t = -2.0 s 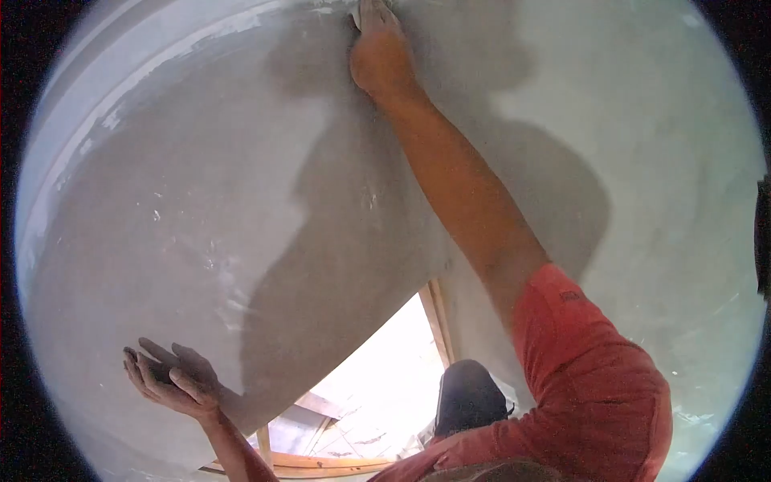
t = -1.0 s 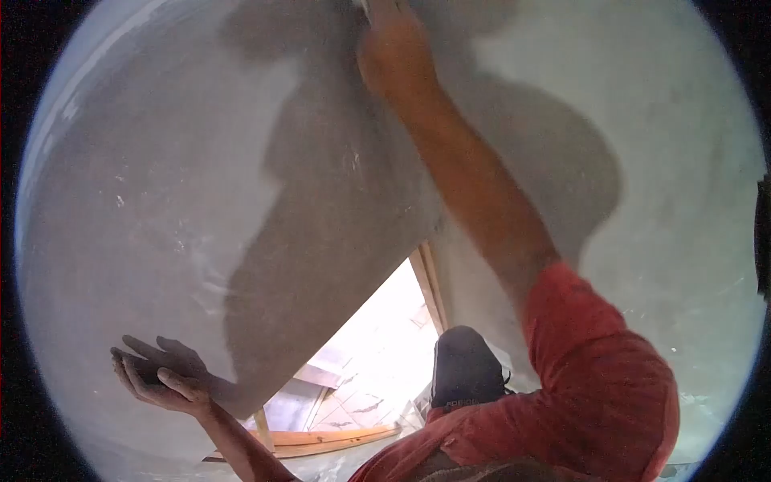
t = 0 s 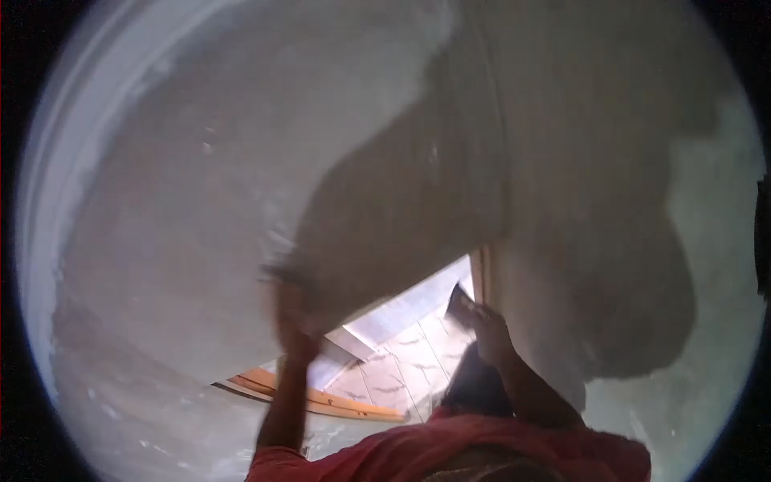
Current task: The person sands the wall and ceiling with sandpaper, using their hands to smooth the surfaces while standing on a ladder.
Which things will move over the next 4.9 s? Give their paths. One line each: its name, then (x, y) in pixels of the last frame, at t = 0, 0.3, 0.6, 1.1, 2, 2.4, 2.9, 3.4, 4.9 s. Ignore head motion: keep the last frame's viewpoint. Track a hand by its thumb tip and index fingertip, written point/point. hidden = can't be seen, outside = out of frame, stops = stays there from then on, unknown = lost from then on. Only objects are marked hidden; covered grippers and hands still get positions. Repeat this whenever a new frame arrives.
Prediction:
folded sheet of sandpaper: (461, 307) (477, 325) (433, 277) (259, 32) outside outside (277, 37) (439, 210) hidden
left hand: (303, 321)/(281, 292) (448, 345)/(471, 321) (409, 294)/(407, 265) (287, 53)/(287, 11) (429, 7)/outside outside (299, 54)/(319, 13) (427, 223)/(447, 196) (470, 303)/(477, 291)
right hand: (472, 316)/(467, 301) (485, 326)/(473, 314) (516, 318)/(512, 293) (607, 319)/(590, 299) (576, 320)/(573, 300) (570, 317)/(566, 299) (563, 316)/(561, 299) (644, 321)/(649, 295) (641, 334)/(651, 305)

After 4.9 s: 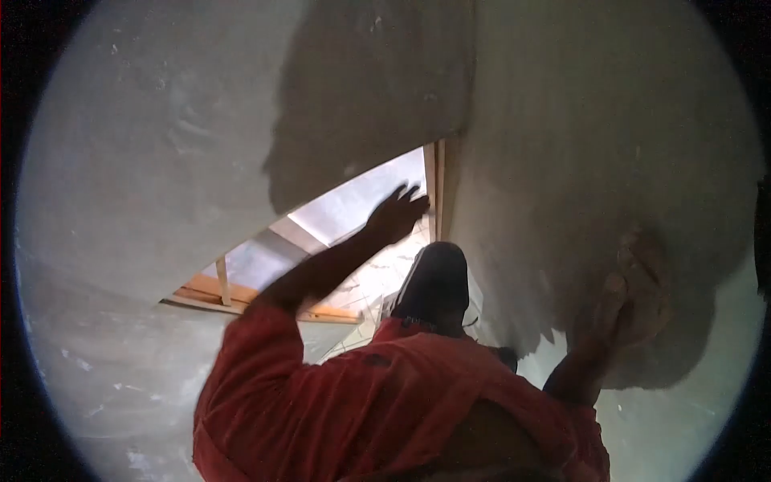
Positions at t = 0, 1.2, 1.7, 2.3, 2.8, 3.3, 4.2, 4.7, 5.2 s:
folded sheet of sandpaper: hidden (356, 270) (360, 277) (355, 289) (322, 325) (324, 321) (285, 291) (283, 318) (285, 311)
left hand: (415, 203)/(424, 191) (356, 262)/(361, 268) (361, 272)/(362, 278) (355, 284)/(357, 289) (321, 313)/(328, 318) (322, 314)/(326, 316) (278, 293)/(280, 292) (273, 322)/(282, 321) (276, 321)/(281, 312)
right hand: (612, 288)/(629, 256) (587, 212)/(628, 177) (575, 240)/(625, 202) (582, 263)/(626, 216) (597, 245)/(629, 226) (583, 243)/(614, 220) (491, 185)/(493, 165) (491, 188)/(491, 167) (443, 199)/(443, 176)

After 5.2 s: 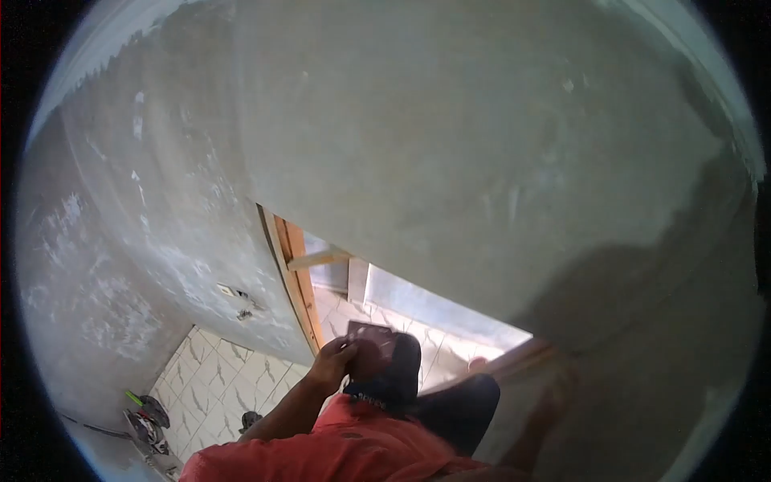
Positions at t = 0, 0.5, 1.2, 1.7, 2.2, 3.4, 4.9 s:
folded sheet of sandpaper: (371, 348) (462, 360) (677, 178) (595, 127) (592, 82) outside (281, 9)
left hand: (356, 347)/(365, 344) (446, 363)/(449, 358) (419, 387)/(428, 384) (416, 384)/(423, 383) (417, 390)/(422, 389) (420, 382)/(425, 383) (423, 379)/(430, 380)
right hand: (549, 387)/(560, 373) (462, 382)/(459, 356) (661, 201)/(685, 171) (600, 151)/(622, 118) (580, 103)/(592, 69) (398, 17)/outside (290, 48)/(280, 32)

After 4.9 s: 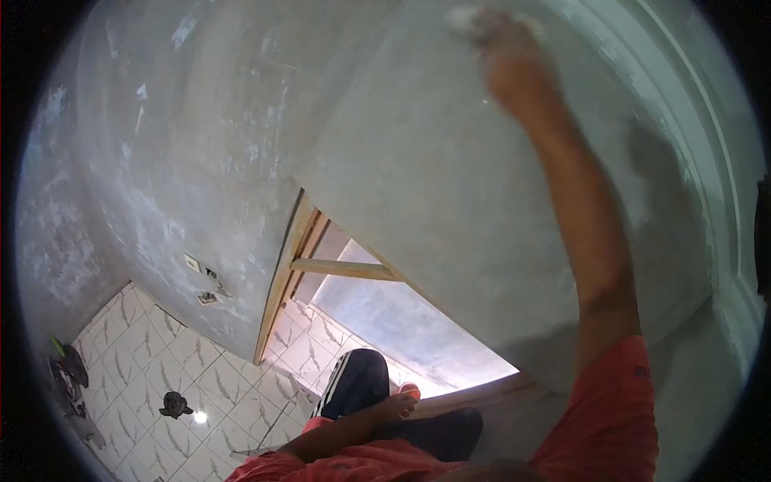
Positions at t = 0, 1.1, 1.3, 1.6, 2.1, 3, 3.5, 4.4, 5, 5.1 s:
folded sheet of sandpaper: (488, 27) (604, 286) (683, 271) (666, 200) (637, 259) (656, 278) (668, 256) (468, 170) (420, 30) (344, 113)
right hand: (472, 66)/(466, 43) (608, 298)/(621, 282) (653, 271)/(669, 261) (646, 224)/(659, 202) (643, 269)/(656, 251) (630, 292)/(646, 278) (627, 261)/(647, 249) (486, 198)/(482, 163) (409, 72)/(404, 42) (367, 107)/(354, 80)

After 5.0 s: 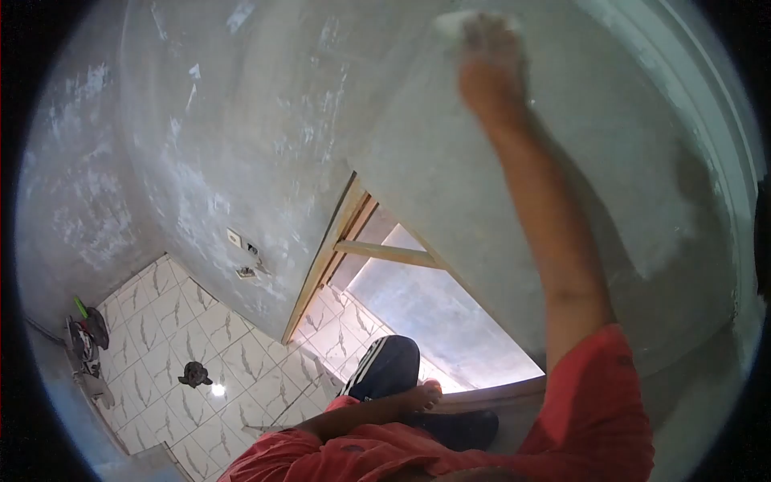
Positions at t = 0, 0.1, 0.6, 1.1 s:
folded sheet of sandpaper: (475, 28) (400, 102) outside (622, 61)
right hand: (464, 67)/(459, 38) (423, 98)/(411, 71) (469, 2)/outside (588, 104)/(582, 74)

